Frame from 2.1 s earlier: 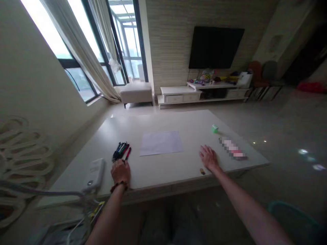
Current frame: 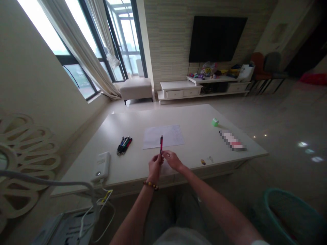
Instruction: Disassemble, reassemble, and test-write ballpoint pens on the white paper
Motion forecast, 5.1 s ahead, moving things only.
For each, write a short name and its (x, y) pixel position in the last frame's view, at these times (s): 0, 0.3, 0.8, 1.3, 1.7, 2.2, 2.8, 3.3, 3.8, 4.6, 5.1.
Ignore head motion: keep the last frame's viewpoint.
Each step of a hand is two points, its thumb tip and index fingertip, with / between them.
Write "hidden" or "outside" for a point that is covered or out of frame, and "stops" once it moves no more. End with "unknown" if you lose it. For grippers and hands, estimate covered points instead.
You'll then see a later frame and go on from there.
red ballpoint pen: (161, 146) (162, 152) stops
left hand: (161, 154)/(162, 155) (161, 156)/(159, 149) (161, 156)/(163, 154) (160, 157)/(161, 158) (161, 156)/(162, 155) (159, 156)/(159, 158) (159, 155)/(161, 154) stops
right hand: (162, 152)/(160, 154) (164, 154)/(164, 155) (170, 146)/(170, 155) unknown

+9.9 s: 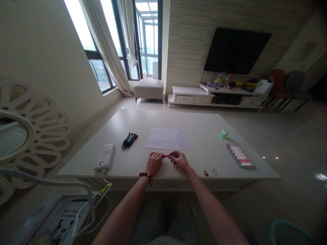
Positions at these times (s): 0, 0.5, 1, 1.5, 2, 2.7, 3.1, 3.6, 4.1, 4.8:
red ballpoint pen: (166, 156) (165, 156) (162, 154) (161, 154) (161, 154) (161, 154) (161, 154) (161, 155) (157, 154) (171, 157)
black pen grip section: hidden (170, 156) (171, 152) (179, 143) (179, 152) (177, 155) stops
thin pen ink refill: hidden hidden (166, 153) (167, 149) (167, 148) (166, 149) (167, 149) (186, 149) (184, 155) (184, 155)
left hand: (163, 158)/(165, 159) (163, 158)/(164, 159) (161, 158)/(165, 153) (162, 156)/(162, 158) (162, 156)/(162, 157) (162, 156)/(162, 157) (163, 156)/(163, 158) (163, 156)/(163, 154) (160, 152)/(159, 152) (152, 150)/(151, 152)
right hand: (169, 156)/(170, 156) (170, 156)/(171, 156) (173, 151)/(173, 152) (180, 142)/(178, 142) (176, 153)/(177, 151) (179, 152)/(181, 154) (173, 150)/(172, 153) (185, 148)/(185, 151) (196, 154)/(196, 157) (213, 157)/(213, 160)

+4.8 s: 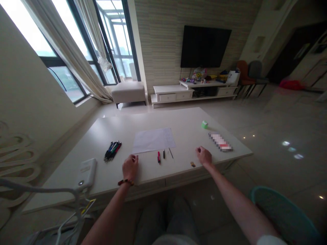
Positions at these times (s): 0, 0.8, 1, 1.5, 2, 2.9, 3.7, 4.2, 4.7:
thin pen ink refill: (171, 153) (171, 152) (171, 152) (166, 142) (161, 149) (157, 151) stops
left hand: (138, 156)/(137, 159) (160, 157)/(156, 159) (157, 158)/(156, 159) (157, 158)/(159, 158) (158, 158)/(159, 158) (156, 157)/(157, 156) (157, 158)/(159, 158) stops
right hand: (198, 149)/(198, 151) (172, 155)/(175, 154) (173, 157)/(174, 155) (163, 146)/(163, 149) (157, 152)/(157, 152) (168, 153)/(169, 153) (160, 147)/(161, 147) stops

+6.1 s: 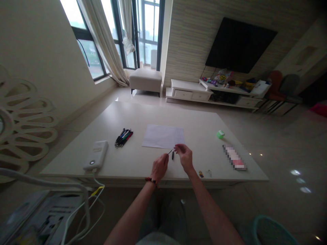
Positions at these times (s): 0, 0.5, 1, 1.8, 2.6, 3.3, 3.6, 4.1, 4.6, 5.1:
black pen grip section: (173, 155) (173, 155) (176, 144) (173, 149) (173, 157) hidden hidden hidden hidden hidden
right hand: (176, 147)/(175, 146) (172, 151)/(174, 153) (177, 143)/(175, 144) (175, 147)/(174, 149) (174, 154)/(176, 161) (174, 155)/(177, 161) (175, 156)/(177, 161) (175, 156)/(177, 163) (175, 158)/(177, 164) (178, 155)/(178, 163)

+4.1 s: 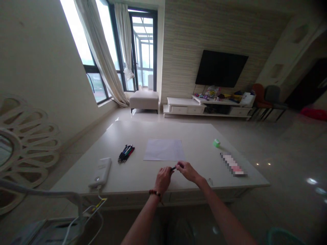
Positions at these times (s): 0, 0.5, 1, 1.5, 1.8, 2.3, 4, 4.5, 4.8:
red ballpoint pen: (171, 170) (171, 171) (172, 169) (184, 168) (203, 168) (193, 160) (184, 154) (193, 155) (195, 155)
white sheet of paper: (164, 150) (164, 150) (164, 150) (164, 150) (165, 148) (161, 165) (165, 162) (165, 162) (165, 154)
left hand: (173, 171)/(172, 172) (173, 172)/(172, 173) (172, 170)/(172, 172) (179, 168)/(185, 174) (163, 166)/(163, 159) (157, 182)/(161, 174) (158, 178)/(163, 169) (158, 176)/(163, 168) (158, 165)/(161, 160)
right hand: (176, 165)/(178, 172) (175, 166)/(178, 173) (178, 164)/(179, 172) (189, 169)/(188, 166) (211, 159)/(206, 164) (199, 149)/(198, 157) (179, 153)/(177, 155) (188, 155)/(194, 147) (191, 155)/(194, 147)

